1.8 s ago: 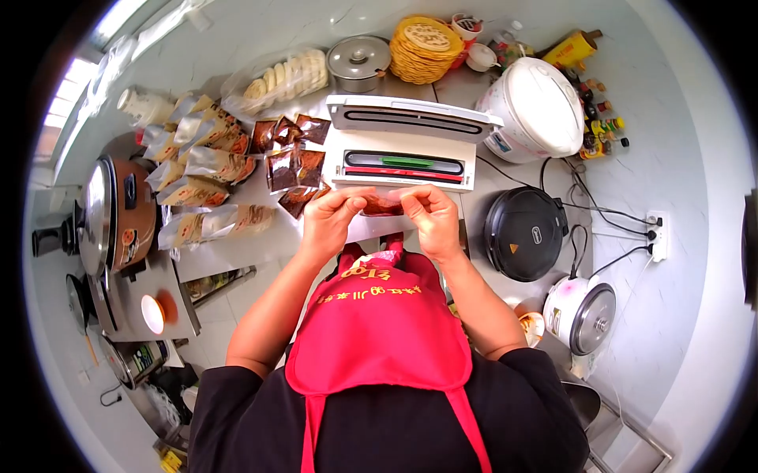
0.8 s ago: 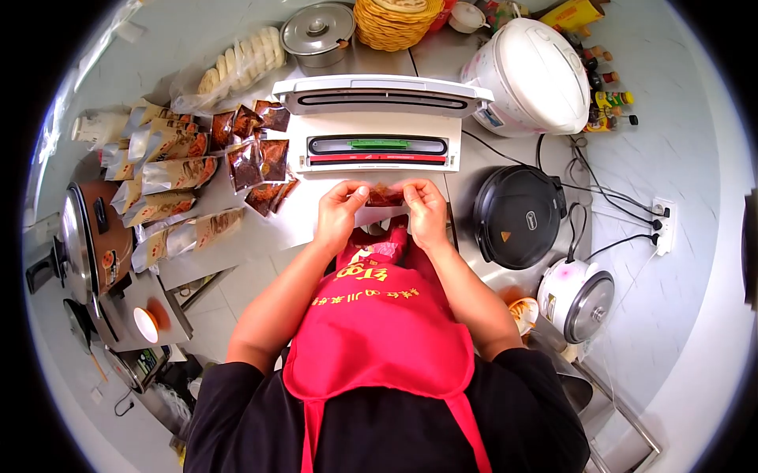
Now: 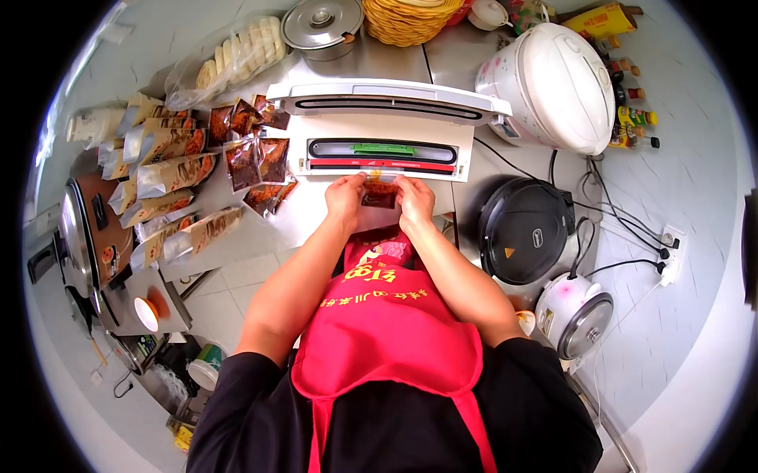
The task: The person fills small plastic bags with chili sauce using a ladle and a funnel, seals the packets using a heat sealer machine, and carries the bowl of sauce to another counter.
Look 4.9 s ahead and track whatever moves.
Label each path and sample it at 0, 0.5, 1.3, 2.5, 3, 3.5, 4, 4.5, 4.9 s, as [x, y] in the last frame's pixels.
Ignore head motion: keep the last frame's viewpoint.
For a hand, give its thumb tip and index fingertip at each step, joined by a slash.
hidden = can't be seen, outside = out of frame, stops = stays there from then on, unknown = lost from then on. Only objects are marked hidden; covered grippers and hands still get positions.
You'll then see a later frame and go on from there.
white heat sealer lid: [388, 98] [388, 98] [388, 98] [382, 135] [392, 142] stops
left hand: [365, 172]/[363, 180] [375, 217]/[359, 195] [375, 209]/[361, 196] [375, 208]/[359, 195] [374, 209]/[359, 195] [374, 211]/[358, 196] [362, 229]/[350, 206] [407, 280]/[411, 263] [401, 298]/[404, 285]
right hand: [398, 177]/[398, 179] [399, 172]/[399, 176] [435, 141]/[440, 135] [411, 169]/[402, 156] [410, 173]/[405, 158] [391, 284]/[398, 284] [410, 359]/[411, 359] [484, 341]/[483, 336] [501, 332]/[502, 327]

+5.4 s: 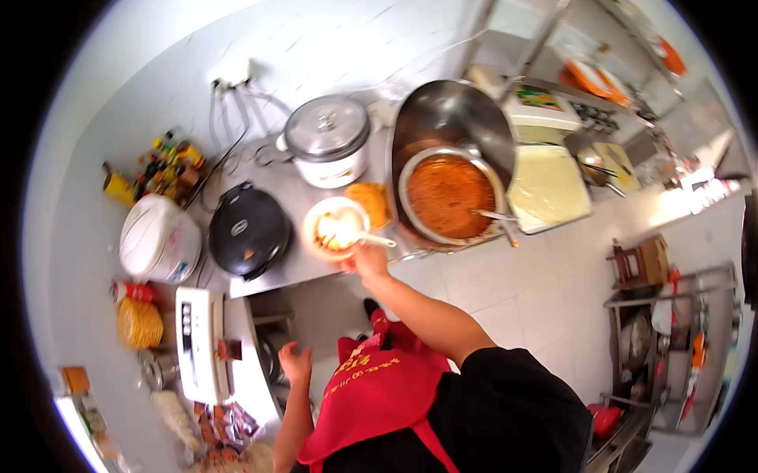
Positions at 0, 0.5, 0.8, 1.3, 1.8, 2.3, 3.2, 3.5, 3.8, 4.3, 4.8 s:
orange bowl with funnel and spoon: [336, 228] [545, 167] [592, 101] [533, 56] [523, 40] stops
steel bowl of chili sauce with ladle: [451, 196] [451, 196] [451, 196] [451, 196] [451, 196] [453, 195] [613, 204] [641, 202] [646, 177] [630, 143] [608, 139]
left hand: [307, 350]/[296, 346] [346, 337]/[337, 331] [376, 318]/[366, 314] [407, 313]/[397, 314] [404, 217]/[402, 224] [397, 188]/[402, 199] [588, 160]/[584, 180] [624, 170]/[622, 184] [632, 153]/[633, 161] [621, 128]/[623, 130] [596, 122]/[599, 129]
right hand: [354, 242]/[350, 246] [576, 189]/[573, 195] [611, 115]/[608, 119] [550, 51]/[547, 52] [556, 112]/[551, 118] [497, 181]/[492, 185] [634, 208]/[632, 208] [657, 205]/[655, 205] [661, 184]/[659, 183] [642, 151]/[640, 150] [619, 143]/[617, 143]

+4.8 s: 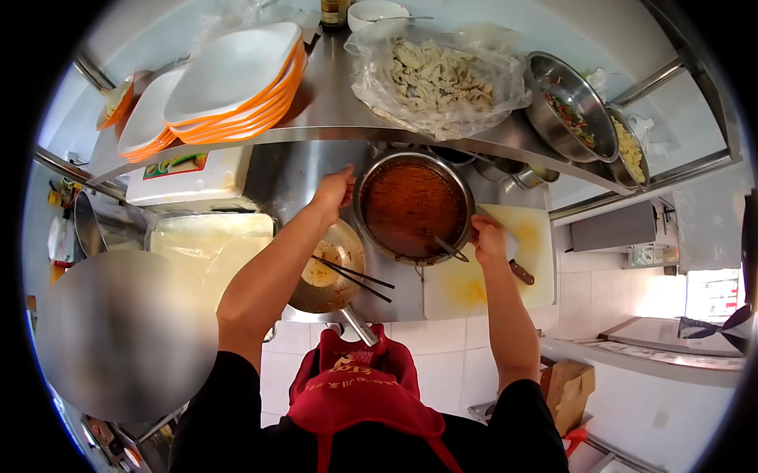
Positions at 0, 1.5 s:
steel bowl of chili sauce with ladle: [413, 207] [388, 204]
left hand: [350, 165]/[357, 182] [333, 181]/[341, 193]
right hand: [475, 218]/[471, 215] [346, 120]/[352, 111]

